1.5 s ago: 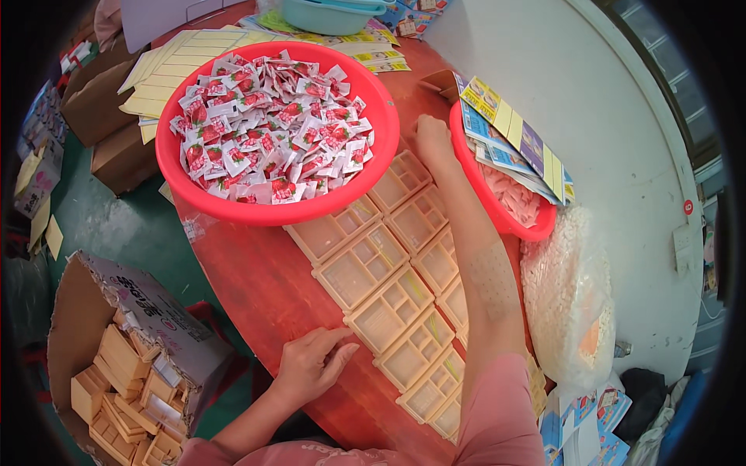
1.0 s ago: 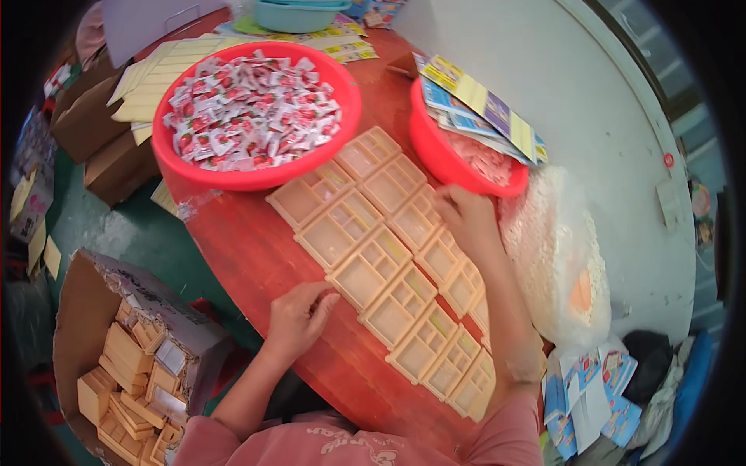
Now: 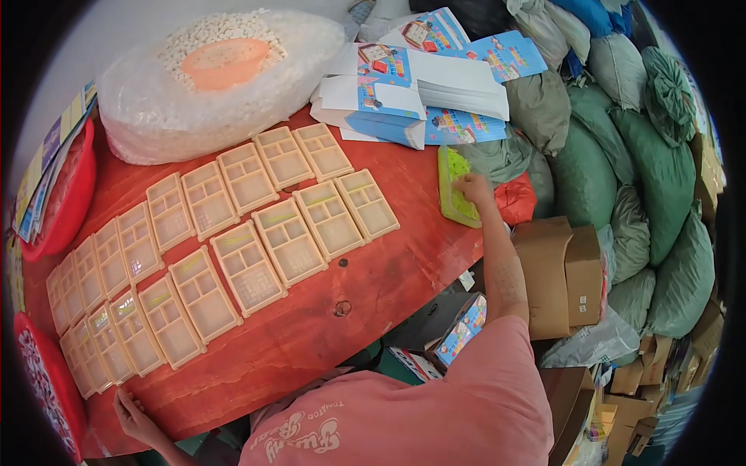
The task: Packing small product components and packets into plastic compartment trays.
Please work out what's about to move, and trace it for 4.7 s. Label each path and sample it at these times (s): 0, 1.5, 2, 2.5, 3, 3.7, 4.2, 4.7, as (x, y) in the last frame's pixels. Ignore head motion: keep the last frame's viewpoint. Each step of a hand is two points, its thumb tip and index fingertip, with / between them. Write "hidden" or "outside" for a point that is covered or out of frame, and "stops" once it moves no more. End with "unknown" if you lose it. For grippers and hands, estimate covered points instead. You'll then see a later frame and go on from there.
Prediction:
small green plastic pieces: (459, 184) (313, 118) (293, 123) (277, 128) (267, 141) (223, 160) (241, 151) (206, 167)
right hand: (451, 183)/(461, 185) (314, 120)/(314, 119) (294, 123)/(294, 117) (279, 130)/(277, 126) (269, 138)/(260, 135) (228, 159)/(219, 153) (245, 149)/(240, 145) (215, 165)/(201, 164)

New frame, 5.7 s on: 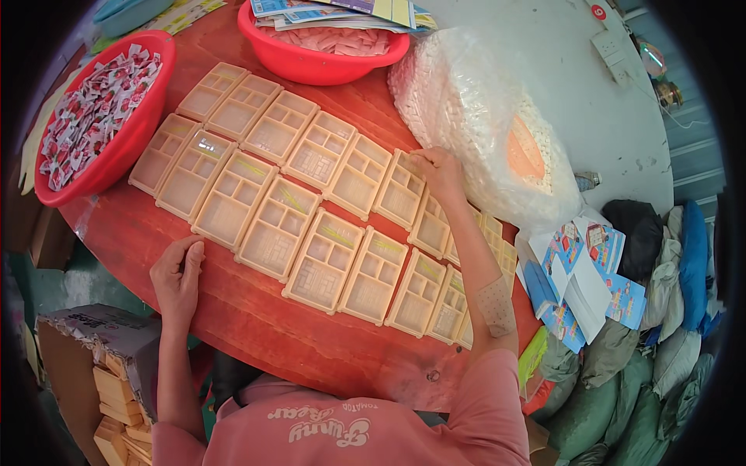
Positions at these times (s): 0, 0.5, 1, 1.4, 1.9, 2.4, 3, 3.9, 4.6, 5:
small green plastic pieces: (410, 157) (385, 142) (360, 131) (343, 108) (294, 83) hidden hidden hidden hidden hidden
left hand: (197, 243)/(198, 240) (201, 244)/(200, 241) (203, 245)/(202, 241) (205, 244)/(203, 240) (207, 243)/(205, 239) (207, 245)/(204, 241) (192, 242)/(193, 236) (210, 246)/(207, 241) (214, 250)/(209, 243) (215, 253)/(211, 247)
right hand: (414, 158)/(416, 153) (389, 143)/(383, 140) (360, 132)/(360, 125) (340, 110)/(343, 102) (291, 90)/(292, 76) (533, 243)/(542, 231) (523, 372)/(525, 370) (581, 310)/(582, 304) (284, 78)/(286, 75) (357, 39)/(369, 40)

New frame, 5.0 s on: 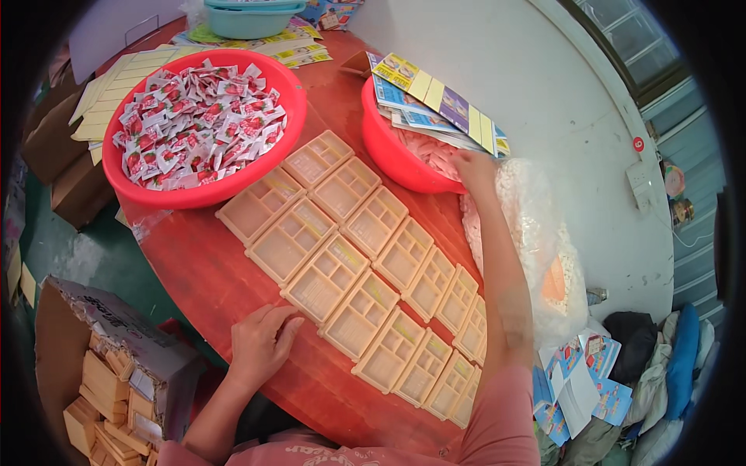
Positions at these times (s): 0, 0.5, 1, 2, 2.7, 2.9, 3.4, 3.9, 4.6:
bunch of pink packets: hidden hidden (412, 152) (376, 278) (331, 291) (318, 287) (274, 286) (251, 279) (222, 307)
small pink packet: hidden hidden hidden hidden hidden hidden hidden (301, 214) (284, 177)
left hand: (297, 319)/(293, 313) (294, 319)/(288, 311) (292, 316)/(288, 307) (374, 254)/(378, 241) (308, 263)/(322, 248) (285, 256)/(299, 242) (239, 259)/(255, 246) (218, 257)/(234, 246) (197, 280)/(216, 266)
right hand: (447, 156)/(454, 157) (388, 137)/(395, 116) (408, 144)/(406, 134) (373, 289)/(374, 254) (365, 303)/(363, 289) (363, 288)/(358, 285) (310, 286)/(306, 270) (312, 209)/(312, 201) (289, 295)/(302, 289)

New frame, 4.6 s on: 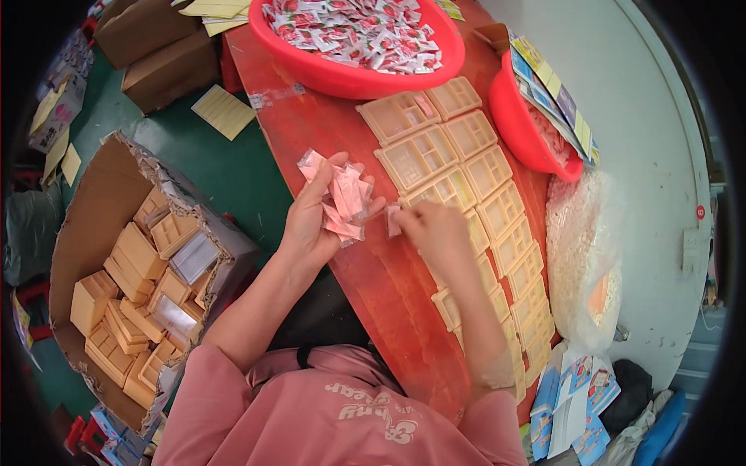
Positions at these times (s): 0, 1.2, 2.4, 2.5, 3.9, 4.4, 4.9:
bunch of pink packets: (340, 198) (417, 258) (444, 292) (440, 291) (446, 300) (455, 307) (472, 328)
small pink packet: (394, 220) (445, 148) stops
small pink packet: hidden (410, 214) (463, 192) stops
small pink packet: hidden hidden hidden hidden (434, 369) (478, 338) (500, 308)
left hand: (326, 163)/(347, 158) (417, 218)/(433, 227) (451, 256)/(466, 267) (445, 249)/(461, 259) (458, 273)/(462, 266) (469, 281)/(470, 269) (487, 305)/(491, 296)
right hand: (405, 211)/(415, 211) (426, 199)/(418, 194) (498, 233)/(495, 232) (495, 236)/(493, 235) (496, 300)/(494, 298) (474, 343)/(473, 346) (495, 335)/(492, 331)

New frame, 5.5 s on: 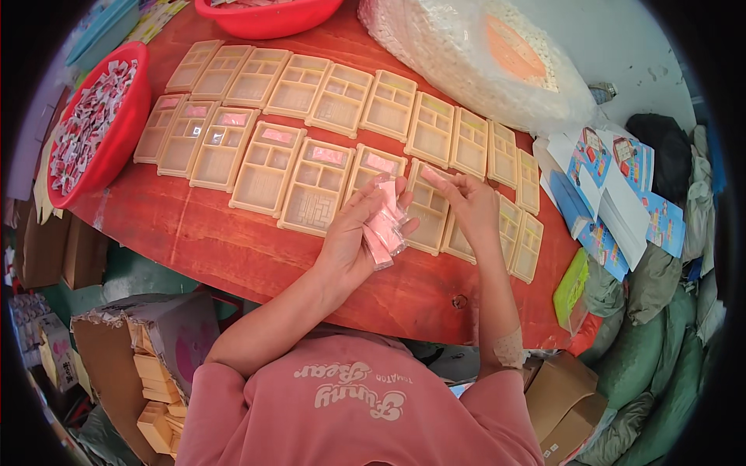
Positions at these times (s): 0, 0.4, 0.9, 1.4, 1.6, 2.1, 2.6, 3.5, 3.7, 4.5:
bunch of pink packets: (384, 224) (424, 240) (442, 250) (442, 244) (447, 258) (463, 259) (471, 251) (469, 239) (477, 235) (477, 194)
small pink packet: hidden hidden (456, 217) (464, 193) stops
small pink packet: hidden hidden hidden hidden (462, 229) (511, 210) stops
small pink packet: hidden hidden hidden hidden hidden hidden (479, 255) (525, 227) stops
small pink packet: hidden hidden hidden hidden hidden hidden hidden (543, 200) (537, 189) (524, 162)
left hand: (380, 190)/(387, 177) (422, 206)/(436, 195) (444, 208)/(454, 204) (443, 209)/(452, 201) (453, 219)/(461, 209) (471, 219)/(481, 214) (475, 210)/(483, 202) (477, 202)/(484, 198) (490, 197)/(494, 197) (486, 171)/(483, 157)
right hand: (446, 182)/(453, 184) (443, 215)/(439, 217) (488, 204)/(481, 205) (484, 205)/(483, 197) (468, 239)/(475, 230) (516, 210)/(515, 208) (494, 257)/(491, 252) (547, 195)/(543, 178) (543, 184)/(540, 171) (533, 160)/(534, 160)

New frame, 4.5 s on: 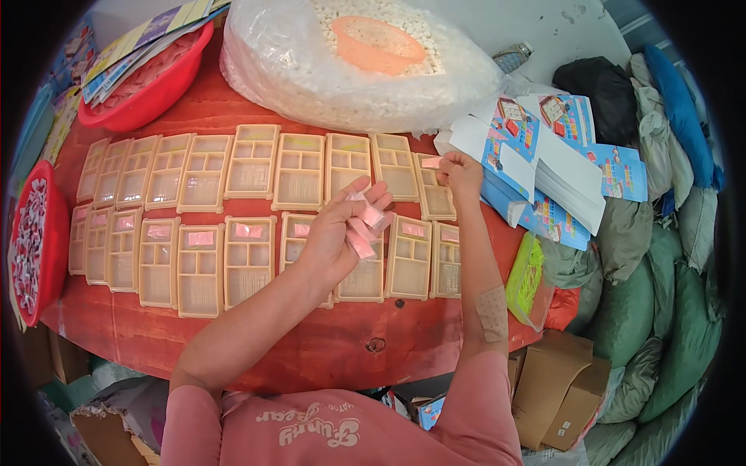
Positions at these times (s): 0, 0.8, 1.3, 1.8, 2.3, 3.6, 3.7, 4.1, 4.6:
bunch of pink packets: (365, 227) (359, 224) (352, 215) (339, 223) (312, 210) hidden hidden hidden hidden
small pink packet: hidden (386, 161) (416, 145) hidden hidden (315, 151) stops
small pink packet: hidden (370, 200) (359, 184) (368, 145) (317, 147) stops
left hand: (365, 200)/(366, 182) (355, 184)/(361, 187) (339, 184)/(346, 176) (326, 180)/(331, 171) (300, 181)/(293, 152) (225, 170)/(220, 150) (215, 169)/(211, 151) (178, 241)/(184, 217) (263, 295)/(266, 277)
right hand: (442, 158)/(444, 157) (397, 164)/(397, 171) (412, 141)/(416, 137) (372, 144)/(377, 141) (344, 163)/(348, 167) (236, 186)/(236, 181) (238, 184)/(237, 179) (294, 237)/(290, 218) (290, 238)/(291, 226)

